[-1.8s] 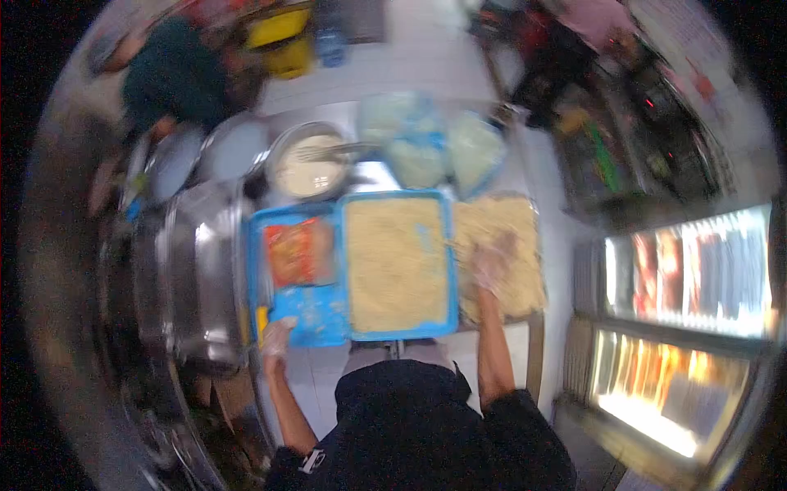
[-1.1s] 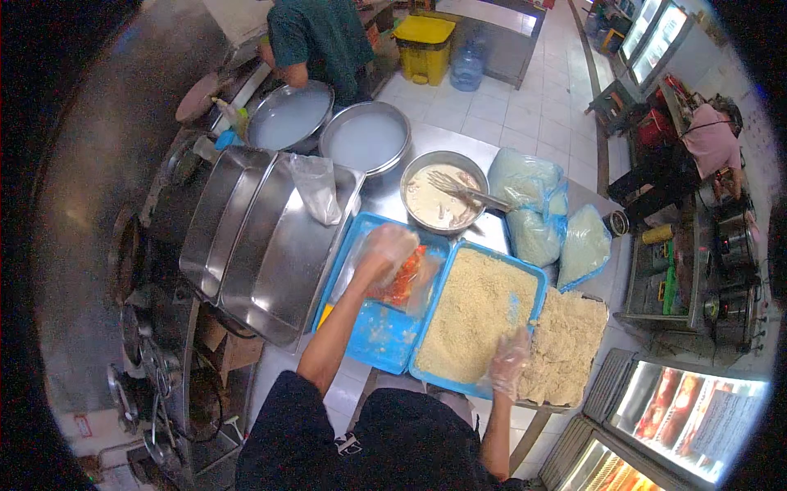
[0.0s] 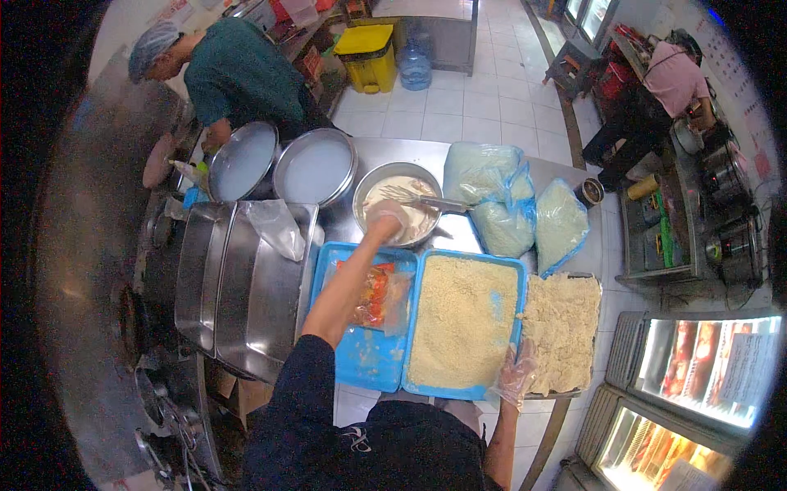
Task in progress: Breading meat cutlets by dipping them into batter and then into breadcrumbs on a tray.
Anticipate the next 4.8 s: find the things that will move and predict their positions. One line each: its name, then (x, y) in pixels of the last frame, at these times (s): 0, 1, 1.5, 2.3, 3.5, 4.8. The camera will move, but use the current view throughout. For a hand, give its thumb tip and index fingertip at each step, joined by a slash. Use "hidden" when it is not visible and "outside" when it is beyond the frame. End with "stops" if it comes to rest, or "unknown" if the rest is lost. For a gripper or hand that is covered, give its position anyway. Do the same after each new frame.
meat cutlet: hidden (385, 206) (389, 200) (464, 312) hidden (485, 321)
left hand: (399, 217)/(397, 214) (391, 205)/(371, 194) (395, 202)/(375, 186) (459, 282)/(451, 273) (366, 355)/(359, 357) (361, 365)/(358, 364)
right hand: (510, 351)/(526, 341) (503, 352)/(521, 339) (506, 353)/(524, 342) (506, 364)/(517, 356) (479, 315)/(482, 294) (493, 338)/(489, 314)

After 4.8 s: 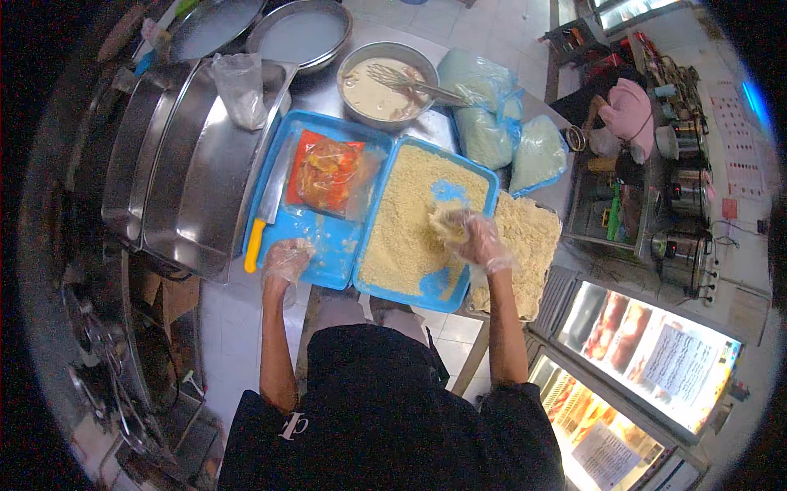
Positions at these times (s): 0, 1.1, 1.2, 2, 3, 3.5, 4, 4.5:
meat cutlet: (449, 225) hidden hidden (445, 233) (522, 275) (533, 274) (516, 273) hidden
left hand: (310, 252)/(305, 252) (308, 258)/(302, 258) (308, 258)/(303, 259) (306, 238)/(303, 235) (313, 253)/(310, 247) (321, 252)/(314, 249) (317, 260)/(310, 254) (317, 251)/(307, 249)
right hand: (454, 245)/(455, 219) (416, 239)/(439, 217) (413, 235)/(435, 212) (438, 228)/(445, 211) (533, 271)/(531, 269) (538, 270)/(534, 267) (524, 275)/(530, 270) (503, 273)/(518, 268)

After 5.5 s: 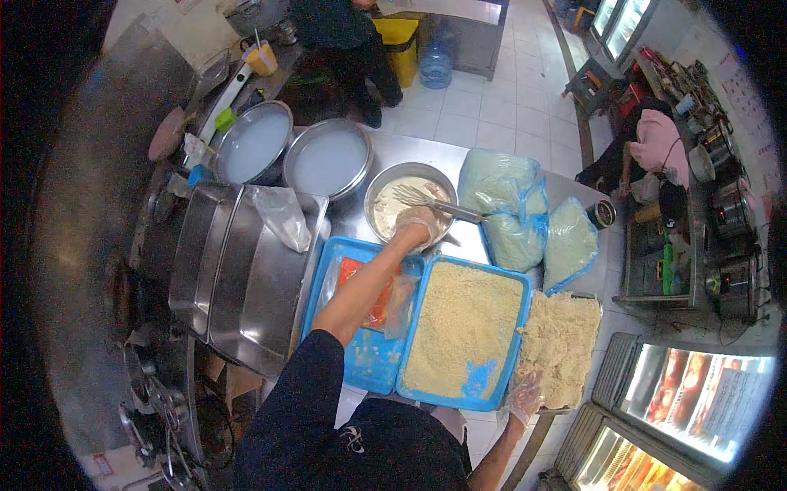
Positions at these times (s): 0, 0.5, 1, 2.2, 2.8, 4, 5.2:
meat cutlet: hidden (389, 216) (400, 215) (469, 318) hidden hidden (478, 311)
left hand: (444, 228)/(430, 219) (407, 215)/(395, 212) (374, 215)/(359, 206) (389, 334)/(377, 342) (380, 342)/(366, 347) (379, 347)/(366, 355) (363, 349)/(353, 350)
right hand: (521, 384)/(535, 371) (537, 379)/(547, 372) (517, 371)/(534, 359) (468, 336)/(478, 327) (460, 330)/(480, 306) (465, 319)/(485, 304) (473, 316)/(486, 298)

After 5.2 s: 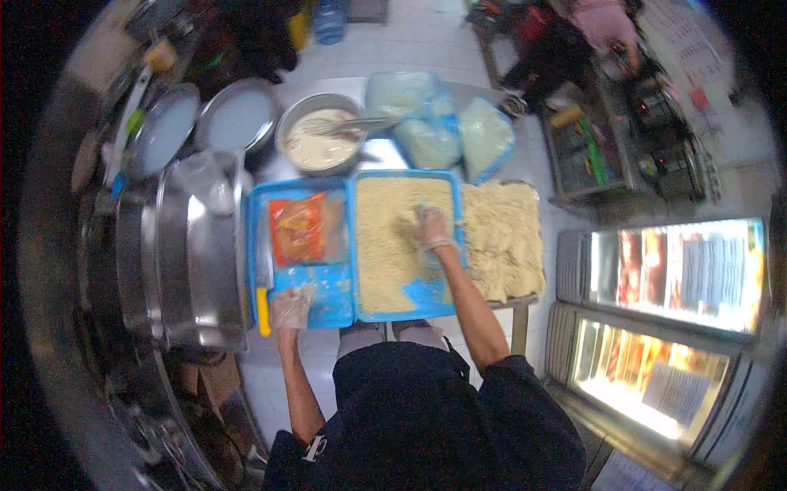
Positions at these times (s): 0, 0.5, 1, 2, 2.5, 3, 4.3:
meat cutlet: (413, 223) (460, 243) (505, 268) hidden hidden hidden hidden
metal tongs: (344, 125) (344, 125) (344, 125) (344, 125) (351, 103) (342, 125) (342, 125)
left hand: (311, 289)/(303, 295) (307, 277)/(303, 287) (322, 277)/(314, 288) (301, 157)/(292, 163) (346, 138)/(337, 134) (334, 140)/(327, 143) (317, 148)/(310, 146)
right hand: (409, 228)/(417, 209) (472, 239)/(471, 232) (506, 257)/(522, 256) (511, 266)/(520, 259) (493, 285)/(501, 277) (483, 279)/(491, 274) (476, 279)/(483, 275)

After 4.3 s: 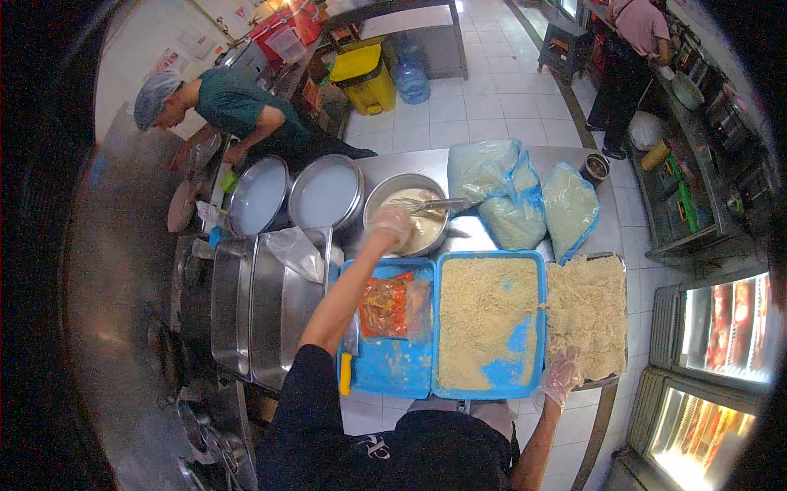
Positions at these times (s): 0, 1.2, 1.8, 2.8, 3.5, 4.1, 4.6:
meat cutlet: hidden (408, 231) (489, 312) (490, 311) (498, 306) (505, 302) (505, 305)
left hand: (406, 226)/(399, 224) (404, 217)/(392, 217) (467, 289)/(465, 281) (387, 378)/(384, 370) (388, 376)/(386, 366) (395, 384)/(391, 376) (388, 387)/(385, 379)
right hand: (560, 357)/(568, 352) (553, 354)/(564, 348) (556, 368)/(563, 356) (480, 314)/(482, 289) (494, 311)/(493, 288) (493, 295)/(494, 268) (511, 311)/(510, 303)

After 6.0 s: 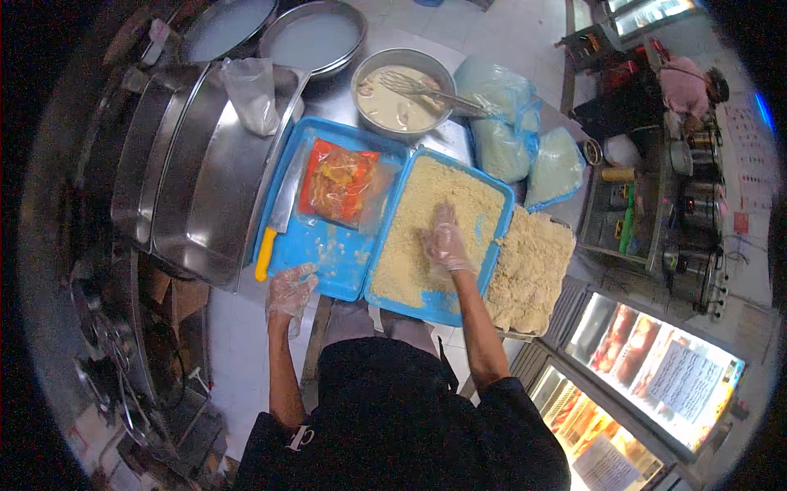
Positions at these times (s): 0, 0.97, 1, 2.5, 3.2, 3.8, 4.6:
meat cutlet: hidden (446, 263) (451, 261) (518, 303) hidden hidden hidden
left hand: (312, 284)/(310, 274) (310, 271)/(308, 256) (316, 269)/(315, 253) (334, 270)/(332, 256) (331, 260)/(327, 248) (324, 226)/(323, 219) (396, 121)/(390, 117)
right hand: (419, 232)/(439, 205) (450, 256)/(448, 246) (454, 256)/(451, 249) (515, 294)/(517, 290) (405, 234)/(422, 209) (435, 240)/(461, 227) (436, 250)/(463, 243)

